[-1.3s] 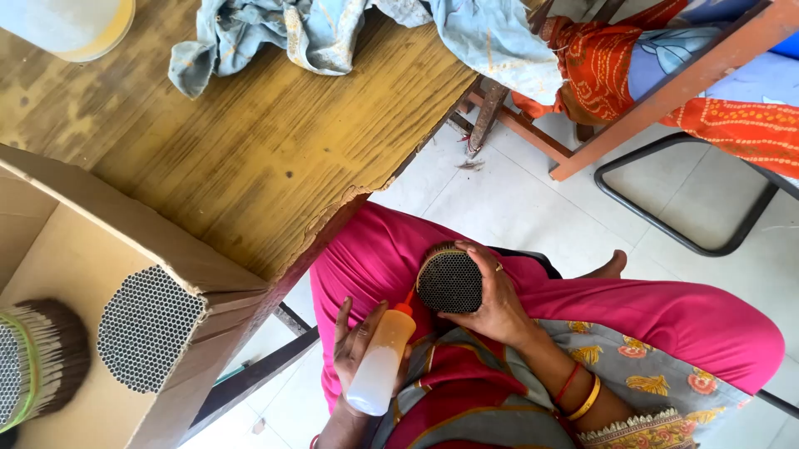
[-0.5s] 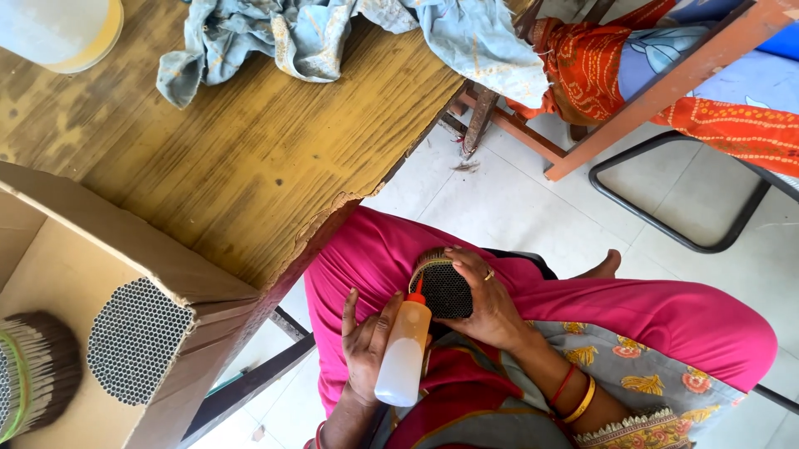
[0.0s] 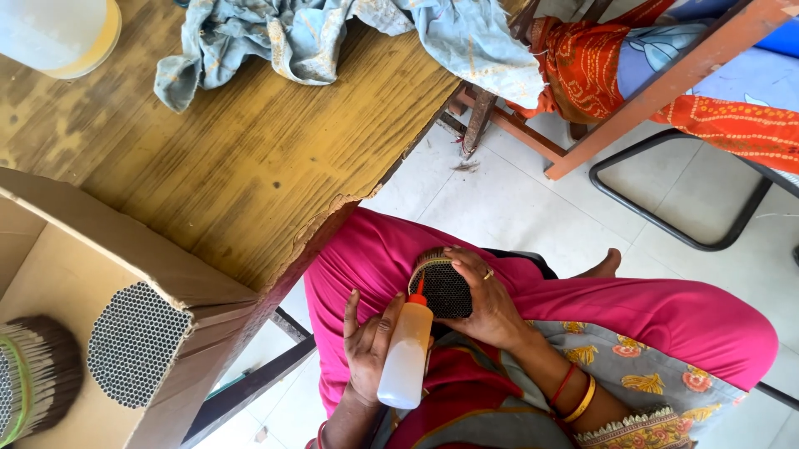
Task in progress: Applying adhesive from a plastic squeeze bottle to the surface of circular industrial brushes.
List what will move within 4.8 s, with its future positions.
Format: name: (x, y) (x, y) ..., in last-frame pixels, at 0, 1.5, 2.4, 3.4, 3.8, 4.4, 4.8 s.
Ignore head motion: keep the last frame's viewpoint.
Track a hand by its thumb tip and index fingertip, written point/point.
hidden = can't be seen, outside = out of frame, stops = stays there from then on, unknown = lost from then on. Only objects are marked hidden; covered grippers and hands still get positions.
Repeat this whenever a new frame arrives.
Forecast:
translucent squeeze bottle with red nozzle: (406, 353) (398, 355) (397, 357) (405, 355) (388, 365) (397, 354) (395, 358)
left hand: (426, 328)/(407, 309) (420, 330)/(399, 310) (419, 334)/(395, 312) (423, 332)/(409, 314) (412, 340)/(390, 317) (421, 351)/(396, 310) (419, 339)/(399, 316)

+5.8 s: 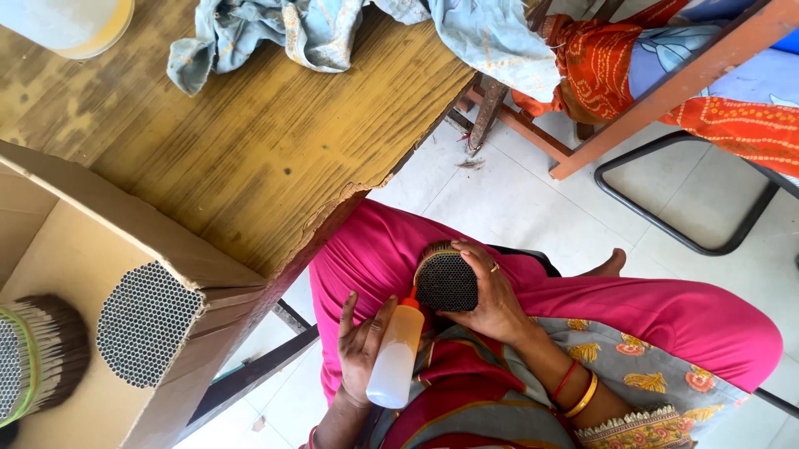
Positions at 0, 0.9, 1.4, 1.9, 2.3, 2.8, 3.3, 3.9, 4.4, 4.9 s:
translucent squeeze bottle with red nozzle: (395, 354) (398, 356) (404, 358) (389, 362) (395, 357) (395, 362) (398, 360) (395, 365) (372, 302) (413, 303)
round honeycomb-faced brush with yellow band: (447, 281) (445, 279) (444, 281) (445, 277) (445, 277) (444, 276) (445, 276) (445, 280) (603, 228) (627, 249)
left hand: (411, 329)/(397, 308) (406, 335)/(394, 309) (422, 344)/(394, 304) (412, 339)/(394, 322) (406, 337)/(392, 312) (406, 341)/(387, 312) (410, 340)/(392, 311) (408, 348)/(392, 318) (376, 305)/(416, 299) (441, 313)/(447, 280)
right hand: (437, 315)/(462, 251) (437, 315)/(462, 248) (435, 317)/(460, 248) (437, 315)/(466, 243) (436, 314)/(464, 245) (435, 315)/(462, 244) (436, 314)/(463, 244) (435, 318)/(465, 245) (546, 255)/(701, 211) (556, 271)/(759, 248)

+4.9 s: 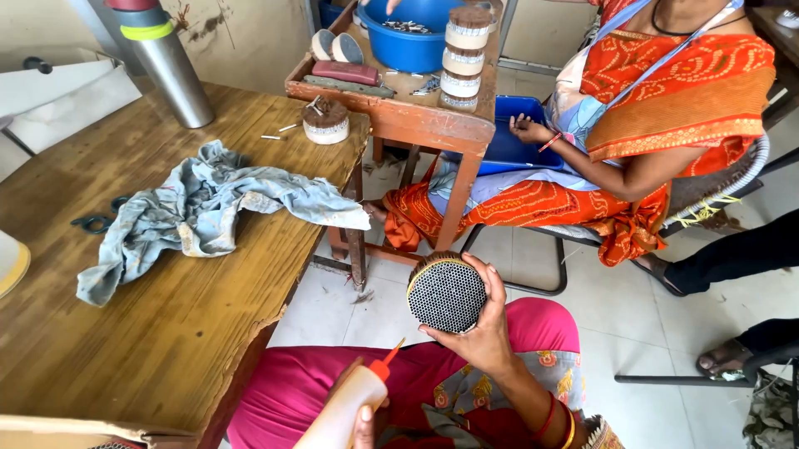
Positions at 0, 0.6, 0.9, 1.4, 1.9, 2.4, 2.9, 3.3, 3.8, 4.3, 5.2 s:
translucent squeeze bottle with red nozzle: (342, 413) (404, 403) (407, 407) (408, 410) (354, 412) (384, 414) (414, 409) (412, 412) (423, 402) (347, 382) (412, 400)
round honeycomb-faced brush with yellow band: (446, 294) (441, 304) (440, 305) (437, 305) (445, 294) (444, 294) (440, 299) (435, 304) (431, 307) (431, 308) (422, 316)
left hand: (367, 409)/(366, 381) (432, 379)/(391, 341) (434, 381)/(395, 347) (435, 382)/(395, 346) (377, 396)/(364, 359) (414, 392)/(403, 367) (434, 378)/(402, 349) (442, 386)/(418, 358) (442, 376)/(413, 343) (367, 368)/(368, 333) (446, 376)/(427, 353)
right hand: (422, 329)/(492, 265) (422, 336)/(481, 276) (420, 337)/(479, 276) (419, 336)/(477, 276) (420, 329)/(492, 265) (419, 327)/(490, 269) (420, 328)/(483, 275) (414, 338)/(475, 277) (414, 338)/(468, 286) (409, 342)/(473, 280) (413, 344)/(465, 297)

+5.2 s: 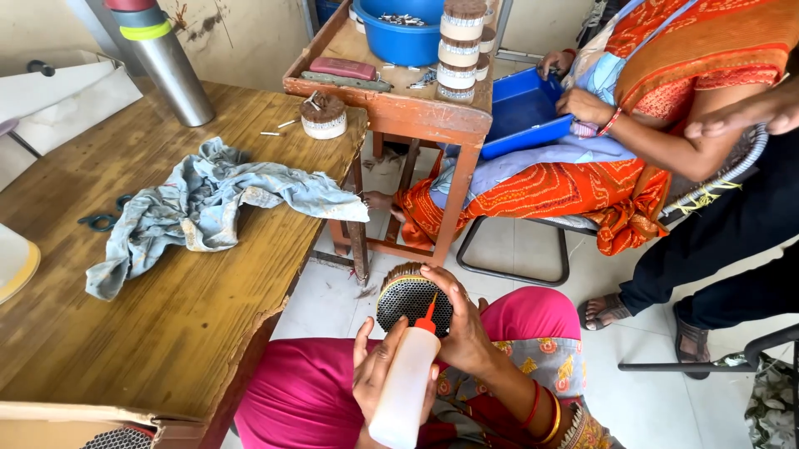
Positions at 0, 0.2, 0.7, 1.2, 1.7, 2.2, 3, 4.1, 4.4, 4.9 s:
translucent squeeze bottle with red nozzle: (404, 385) (413, 385) (414, 382) (380, 393) (336, 386) (408, 389) (409, 388) (409, 388) (413, 389) (416, 402)
round honeycomb-faced brush with yellow band: (415, 306) (413, 306) (408, 307) (426, 293) (449, 273) (444, 280) (446, 282) (444, 285) (442, 286) (446, 278)
left hand: (437, 362)/(419, 340) (440, 362)/(413, 332) (437, 362)/(412, 333) (411, 374)/(386, 338) (356, 368)/(350, 337) (432, 361)/(404, 332) (435, 360)/(401, 330) (431, 359)/(401, 331) (435, 360)/(400, 328) (441, 377)/(407, 344)
right hand: (407, 334)/(454, 284) (408, 335)/(448, 288) (404, 339)/(445, 291) (412, 322)/(480, 261) (423, 307)/(512, 246) (421, 309)/(503, 256) (422, 313)/(504, 255) (419, 317)/(500, 261) (421, 313)/(497, 260) (420, 310)/(503, 252)

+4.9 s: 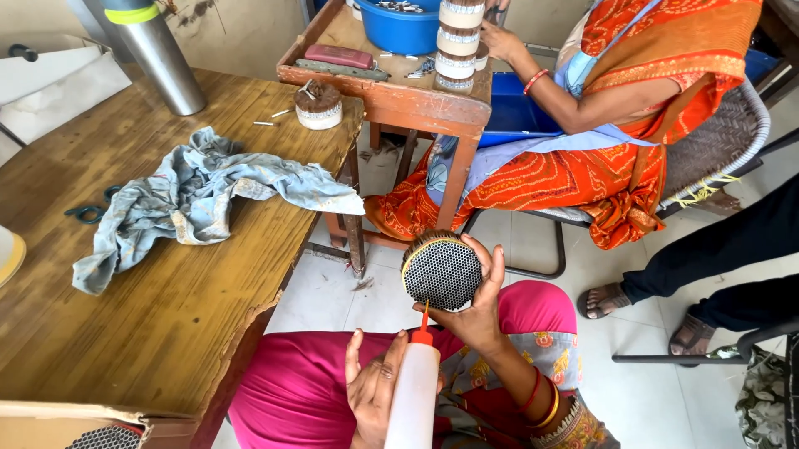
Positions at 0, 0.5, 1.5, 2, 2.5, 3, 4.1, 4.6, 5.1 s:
translucent squeeze bottle with red nozzle: (412, 398) (415, 397) (374, 375) (351, 370) (405, 366) (419, 359) (338, 365) (362, 370) (405, 375)
left hand: (438, 373)/(403, 340) (440, 370)/(405, 338) (402, 363)/(379, 331) (372, 361)/(355, 327) (431, 348)/(403, 316) (444, 339)/(421, 308) (357, 350)/(360, 326) (385, 354)/(371, 323) (430, 351)/(412, 333)

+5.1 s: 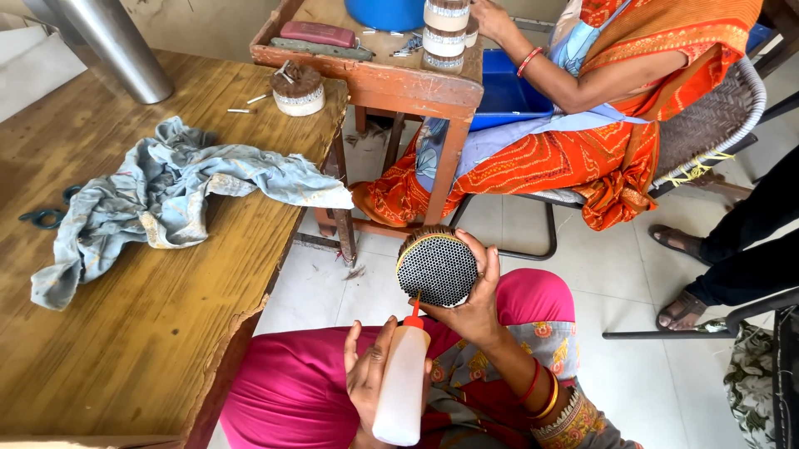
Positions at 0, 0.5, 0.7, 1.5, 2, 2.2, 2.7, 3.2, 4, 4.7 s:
translucent squeeze bottle with red nozzle: (402, 383) (405, 383) (401, 380) (327, 368) (328, 370) (331, 369) (331, 370) (339, 375) (362, 382) (361, 382)
left hand: (428, 356)/(408, 337) (432, 355)/(394, 327) (427, 356)/(392, 326) (343, 351)/(348, 323) (346, 351)/(349, 324) (348, 353)/(352, 325) (350, 355)/(349, 326) (359, 362)/(359, 331) (389, 365)/(377, 329) (387, 367)/(373, 329)

